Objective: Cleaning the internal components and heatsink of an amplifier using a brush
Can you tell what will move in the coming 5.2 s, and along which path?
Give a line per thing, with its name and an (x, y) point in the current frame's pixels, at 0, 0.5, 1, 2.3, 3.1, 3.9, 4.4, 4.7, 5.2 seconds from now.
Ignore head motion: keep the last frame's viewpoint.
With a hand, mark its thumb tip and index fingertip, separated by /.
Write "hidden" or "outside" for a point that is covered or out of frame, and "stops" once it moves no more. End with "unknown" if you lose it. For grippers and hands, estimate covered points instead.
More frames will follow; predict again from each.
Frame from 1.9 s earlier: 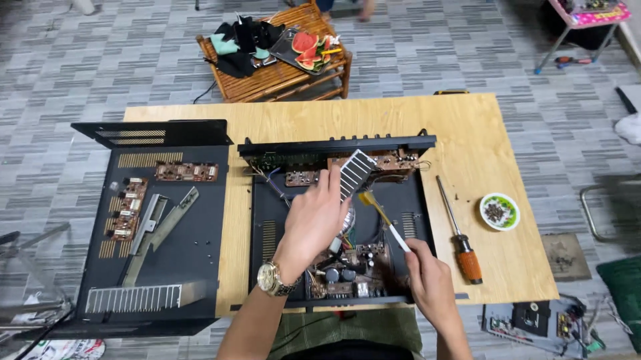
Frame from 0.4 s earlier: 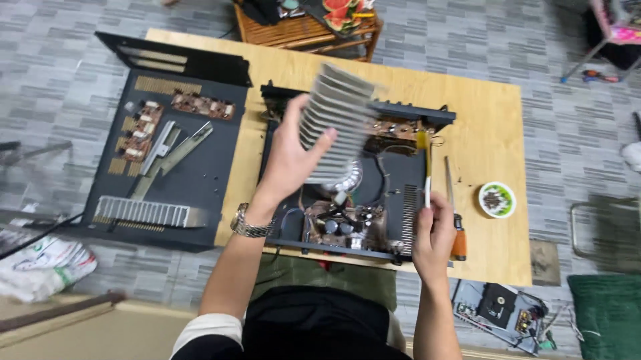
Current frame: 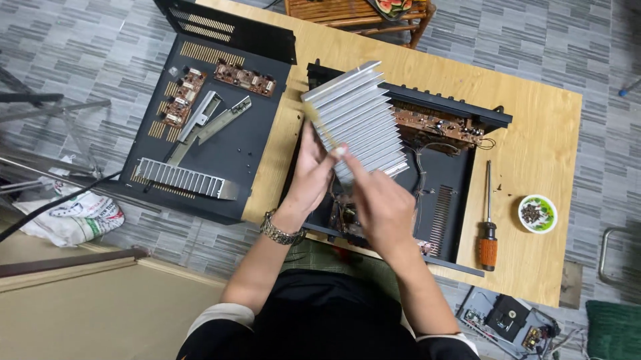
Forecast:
large finned aluminium heatsink: (357, 122) (344, 145) (350, 151) (350, 132) (354, 127) (341, 119) (331, 115) (321, 111) (309, 141)
yellow and white toothbrush: (339, 148) (358, 159) (423, 147) (397, 170) (388, 188) (364, 220) (424, 186) (423, 196) (393, 180)
left hand: (350, 150)/(320, 109) (343, 167)/(306, 125) (334, 167)/(309, 128) (303, 130)/(305, 115) (302, 130)/(312, 114) (285, 132)/(302, 116) (321, 128)/(282, 100) (312, 134)/(276, 108) (334, 170)/(291, 139)
right hand: (360, 179)/(349, 158) (378, 188)/(366, 168) (433, 181)/(429, 150) (406, 200)/(399, 180) (403, 209)/(390, 201) (394, 244)/(373, 226) (437, 216)/(431, 192) (437, 226)/(423, 204) (399, 221)/(400, 184)

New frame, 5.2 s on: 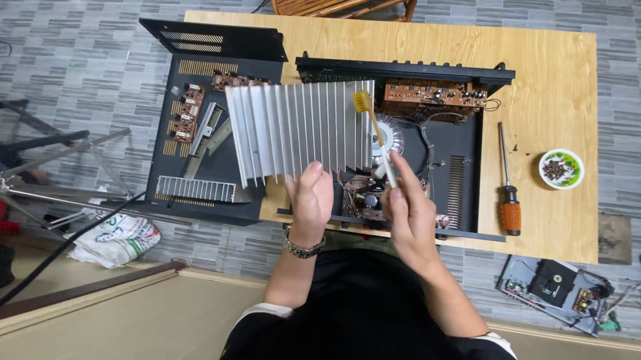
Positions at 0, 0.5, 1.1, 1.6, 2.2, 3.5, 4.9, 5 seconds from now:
large finned aluminium heatsink: (301, 130) (299, 152) (296, 153) (294, 156) (294, 157) (304, 156) (286, 161) (287, 161)
yellow and white toothbrush: (385, 153) (370, 151) (374, 152) (374, 147) (373, 148) (388, 160) (355, 163) (357, 161)
left hand: (327, 153)/(285, 131) (341, 183)/(314, 156) (347, 191)/(335, 167) (345, 193)/(316, 166) (352, 195)/(318, 166) (339, 206)/(319, 177) (319, 202)/(300, 165) (319, 201)/(315, 183)
right hand: (397, 192)/(392, 155) (378, 194)/(371, 160) (381, 193)/(379, 163) (386, 188)/(378, 153) (384, 189)/(377, 154) (404, 206)/(396, 183) (370, 212)/(357, 175) (373, 209)/(360, 172)

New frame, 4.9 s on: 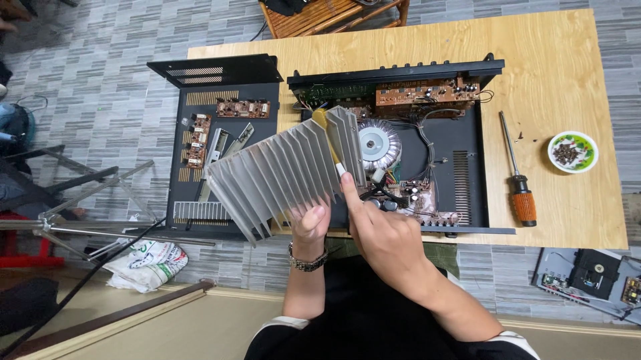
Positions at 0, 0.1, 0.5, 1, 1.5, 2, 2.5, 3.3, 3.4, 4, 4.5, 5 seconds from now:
large finned aluminium heatsink: (285, 172) (289, 172) (288, 162) (273, 150) (239, 153) (272, 162) (280, 162) (262, 155) (257, 154) (282, 163) (280, 163) (267, 159)
yellow and white toothbrush: (340, 166) (341, 164) (345, 176) (342, 188) (373, 208) (337, 159) (334, 155) (353, 206) (364, 210) (336, 150) (335, 155) (341, 191)
left hand: (322, 208)/(300, 174) (324, 208)/(318, 191) (327, 199)/(317, 195) (318, 184)/(311, 176) (283, 180)/(289, 166) (319, 196)/(312, 189) (313, 193)/(316, 197) (309, 186)/(299, 179) (315, 189)/(311, 194) (321, 198)/(323, 194) (322, 194)/(323, 190) (316, 191)/(298, 200)
right hand: (360, 212)/(342, 177) (363, 209)/(345, 174) (365, 217)/(348, 183) (369, 230)/(345, 196) (401, 243)/(391, 221) (367, 197)/(347, 168) (361, 191)/(344, 160) (386, 233)/(365, 214) (389, 238)/(377, 220) (365, 186)/(346, 158) (362, 188)/(343, 159) (378, 219)/(349, 192)

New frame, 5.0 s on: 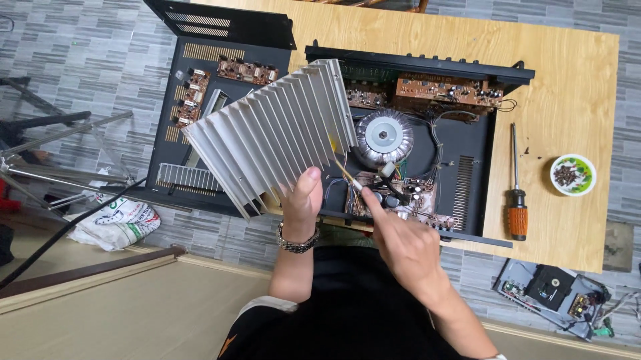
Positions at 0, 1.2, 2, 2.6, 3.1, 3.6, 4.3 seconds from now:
large finned aluminium heatsink: (272, 135) (393, 103) (409, 113) (410, 117) (405, 117) (403, 118) (390, 112)
yellow and white toothbrush: (356, 184) (524, 177) hidden hidden (618, 260) (395, 260) (423, 129)
left hand: (319, 177)/(300, 184) (382, 119)/(390, 88) (388, 120)/(406, 100) (389, 127)/(405, 97) (393, 138)/(401, 97) (392, 136)/(401, 92) (386, 124)/(379, 92)
right hand: (389, 219)/(366, 187) (532, 210)/(513, 225) unknown

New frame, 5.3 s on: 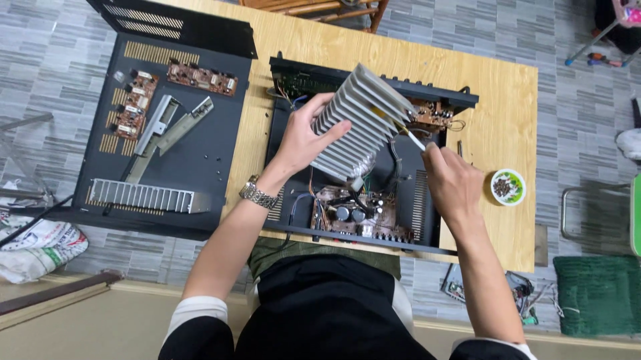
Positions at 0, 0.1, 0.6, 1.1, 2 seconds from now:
large finned aluminium heatsink: (359, 122) (359, 122) (357, 112) (361, 115) (351, 105)
yellow and white toothbrush: (411, 136) (412, 137) (404, 125) (417, 117) (475, 124)
left hand: (352, 128)/(346, 101) (351, 127)/(346, 100) (342, 119)/(333, 92) (342, 124)/(337, 93) (330, 109)/(324, 82)
right hand: (427, 152)/(427, 153) (425, 153)/(426, 151) (422, 139)/(414, 138) (431, 123)/(437, 122) (487, 137)/(490, 136)

